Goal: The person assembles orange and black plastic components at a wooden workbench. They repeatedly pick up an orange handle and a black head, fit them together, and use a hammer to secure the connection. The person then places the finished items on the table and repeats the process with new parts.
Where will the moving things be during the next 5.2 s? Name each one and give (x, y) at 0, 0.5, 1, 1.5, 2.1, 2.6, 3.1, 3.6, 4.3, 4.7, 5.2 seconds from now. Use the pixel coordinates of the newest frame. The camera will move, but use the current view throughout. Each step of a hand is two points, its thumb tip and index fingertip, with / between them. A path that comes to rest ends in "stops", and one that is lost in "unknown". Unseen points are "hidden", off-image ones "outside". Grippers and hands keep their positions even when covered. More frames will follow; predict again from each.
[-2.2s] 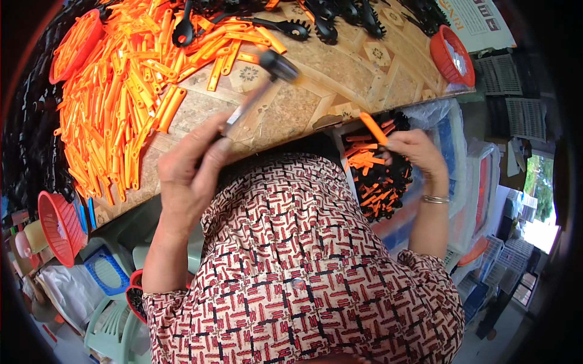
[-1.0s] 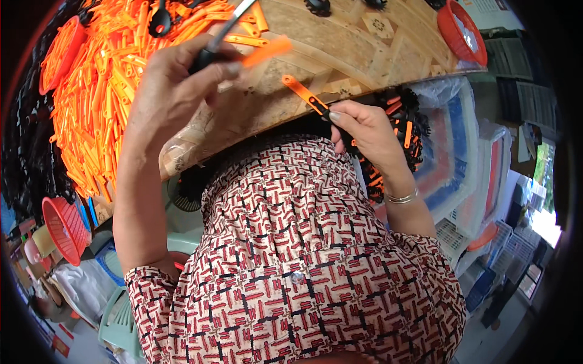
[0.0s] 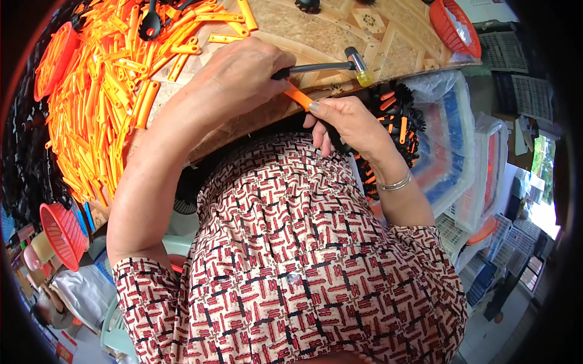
small mallet with metal shaft and black grip: (299, 68) (279, 54) (294, 51) (241, 104) (233, 131) (147, 103) (245, 37) (200, 44) (275, 58) (282, 61) (266, 52)
black pasta spoon with orange handle: (313, 110) (312, 108) (310, 108) (309, 109) (371, 125) hidden hidden hidden hidden hidden hidden
orange handle cover: (295, 95) (295, 88) (297, 90) (294, 89) (353, 105) hidden hidden hidden hidden hidden hidden
black pasta spoon with orange handle: hidden hidden hidden hidden hidden hidden outside (343, 27) (314, 123) stops
orange handle cover: hidden hidden hidden hidden hidden hidden hidden (227, 59) (295, 89) stops
left hand: (287, 83)/(278, 70) (282, 77)/(270, 64) (290, 73)/(282, 63) (221, 129)/(232, 94) (216, 155)/(210, 126) (177, 109)/(169, 109) (241, 50)/(237, 35) (228, 55)/(221, 43) (298, 84)/(290, 67) (296, 90)/(287, 71) (279, 82)/(275, 71)
right hand: (311, 103)/(310, 129) (311, 98)/(311, 128) (308, 99)/(309, 127) (307, 101)/(307, 128) (369, 127)/(366, 136) outside outside (365, 39)/(352, 36) (317, 131)/(316, 135) (317, 128)/(310, 138) (314, 114)/(313, 142)

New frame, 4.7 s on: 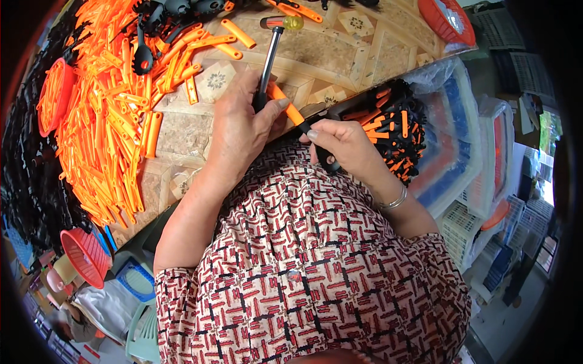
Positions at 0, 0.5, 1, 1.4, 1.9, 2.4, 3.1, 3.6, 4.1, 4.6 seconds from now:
small mallet with metal shaft and black grip: (266, 77) (248, 74) (221, 141) (179, 116) (178, 117) (172, 85) (165, 41) (224, 62) (229, 61) (158, 56)
black pasta spoon with orange handle: (305, 127) (306, 127) (300, 123) (325, 119) hidden hidden hidden hidden hidden hidden
orange handle cover: (285, 104) (285, 101) (286, 105) (306, 97) hidden hidden hidden hidden hidden hidden
black pasta spoon with orange handle: hidden hidden hidden hidden hidden (311, 29) (289, 61) (299, 117) (296, 118) (302, 100)
left hand: (282, 102)/(271, 86) (264, 100)/(259, 89) (218, 163)/(203, 140) (178, 152)/(160, 118) (187, 143)/(169, 115) (187, 97)/(175, 89) (171, 55)/(162, 41) (256, 80)/(252, 73) (260, 76)/(254, 70) (167, 80)/(160, 64)
right hand: (307, 134)/(303, 144) (302, 121)/(306, 147) (296, 117)/(297, 140) (325, 115)/(328, 135) (338, 20)/(346, 16) (288, 12)/(300, 16) (304, 59)/(299, 48) (301, 127)/(311, 135) (299, 125)/(300, 133) (306, 111)/(307, 114)

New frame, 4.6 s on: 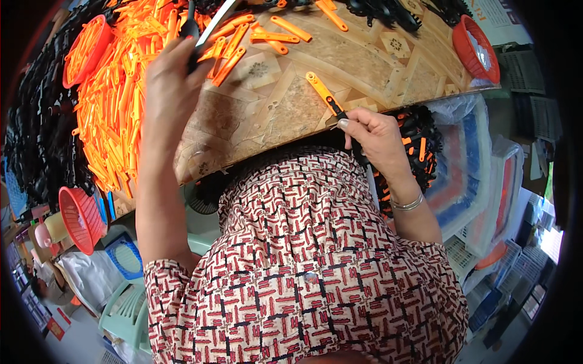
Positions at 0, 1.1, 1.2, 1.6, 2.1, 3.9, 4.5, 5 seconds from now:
small mallet with metal shaft and black grip: (206, 35) (291, 16) (297, 19) (306, 62) (296, 40) (280, 54) (280, 106) (217, 115)
black pasta spoon with orange handle: (338, 111) (336, 122) (336, 127) (331, 134) (332, 128) (331, 133) (331, 132) (404, 141)
orange handle cover: (291, 28) (295, 29) (298, 27) (315, 94) (319, 81) (319, 106) (318, 104) (392, 123)
orange handle cover: (276, 36) (303, 36) (305, 37) (315, 107) (312, 102) hidden hidden hidden
left hand: (210, 61)/(206, 44) (283, 24)/(283, 18) (272, 29)/(275, 25) (296, 91)/(293, 85) (298, 71)/(295, 70) (279, 86)/(278, 56) (262, 147)/(278, 107) (212, 139)/(204, 98)
right hand: (340, 123)/(340, 127) (336, 133)/(336, 139) (337, 138)/(337, 145) (333, 141)/(336, 155) (333, 133)/(331, 145) (329, 127)/(326, 148) (330, 126)/(326, 145) (406, 141)/(405, 147)

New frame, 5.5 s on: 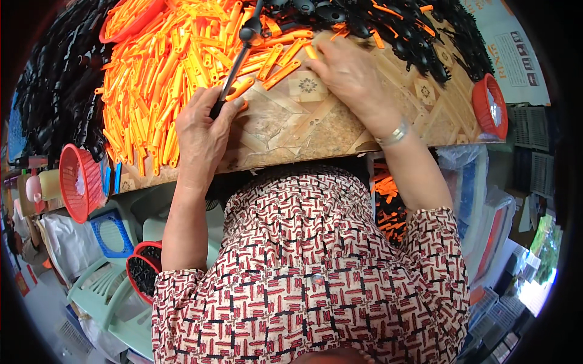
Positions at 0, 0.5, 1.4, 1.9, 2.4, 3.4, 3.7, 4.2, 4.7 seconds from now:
small mallet with metal shaft and black grip: (228, 84) (140, 115) (177, 115) (155, 120) (159, 121) (143, 117) (175, 137) (191, 109) (191, 153)
bunch of orange handle pieces: hidden hidden hidden hidden (260, 98) (264, 111) (268, 107) (272, 86) (329, 79)
left hand: (236, 102)/(227, 91) (160, 115)/(156, 106) (190, 126)/(184, 116) (169, 125)/(170, 115) (170, 128)/(172, 119) (160, 119)/(159, 123) (188, 141)/(185, 141) (195, 118)/(188, 119) (198, 164)/(185, 159)
right hand: (316, 54)/(322, 49) (350, 88)/(350, 79) (242, 108)/(235, 100) (256, 86)/(240, 78) (271, 100)/(262, 87) (280, 109)/(270, 97) (281, 102)/(269, 93) (283, 94)/(264, 75) (312, 95)/(316, 89)

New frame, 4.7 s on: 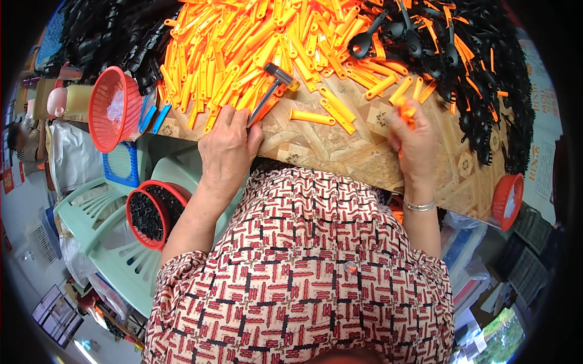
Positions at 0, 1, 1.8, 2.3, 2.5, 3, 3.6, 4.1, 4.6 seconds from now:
small mallet with metal shaft and black grip: (255, 113) (395, 105) (386, 50) (346, 14) (403, 139) (431, 98) (404, 104) (402, 68) hidden
bunch of orange handle pieces: (406, 109) (433, 140) (459, 135) (442, 156) (425, 142) (433, 156) (460, 137) (505, 117) (480, 42)
left hand: (258, 126)/(247, 116) (390, 120)/(379, 108) (384, 71)/(373, 54) (357, 38)/(353, 43) (406, 153)/(407, 136) (427, 99)/(446, 90) (412, 102)/(426, 104) (381, 72)/(407, 66) (413, 62)/(433, 50)
right hand: (386, 115)/(391, 111) (424, 126)/(426, 118) (448, 130)/(460, 130) (442, 138)/(430, 139) (434, 130)/(419, 115) (421, 145)/(426, 133) (452, 140)/(464, 135) (494, 107)/(501, 115) (463, 37)/(480, 25)

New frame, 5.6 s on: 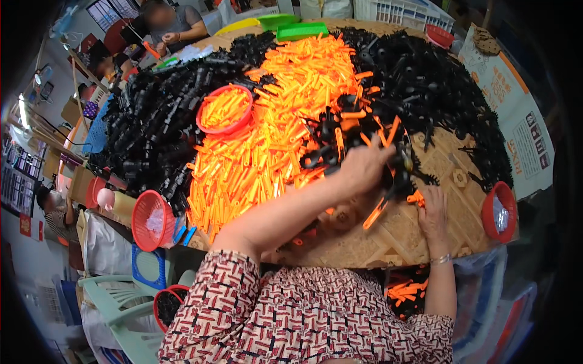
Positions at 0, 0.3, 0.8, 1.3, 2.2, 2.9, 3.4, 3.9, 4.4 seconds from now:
small mallet with metal shaft and black grip: hidden (354, 102) (277, 163) (292, 231) (267, 205) (306, 173) (306, 173) (371, 187) (315, 180)
black pasta spoon with orange handle: hidden hidden (363, 194) (366, 196) (371, 174) (361, 235) (359, 233) (351, 233) (358, 236)
orange handle cover: hidden hidden hidden hidden hidden hidden hidden (392, 193) (403, 221)
left hand: (378, 168)/(390, 148) (359, 122)/(359, 101) (295, 171)/(293, 167) (297, 234)/(295, 223) (277, 207)/(276, 199) (312, 180)/(307, 170) (315, 181)/(304, 173) (384, 197)/(376, 192) (324, 183)/(318, 174)
right hand: (421, 204)/(422, 190) (419, 209)/(416, 192) (424, 198)/(420, 184) (371, 190)/(364, 181) (369, 177)/(367, 170) (363, 243)/(366, 232) (360, 240)/(364, 231) (355, 241)/(358, 230) (364, 243)/(367, 235)

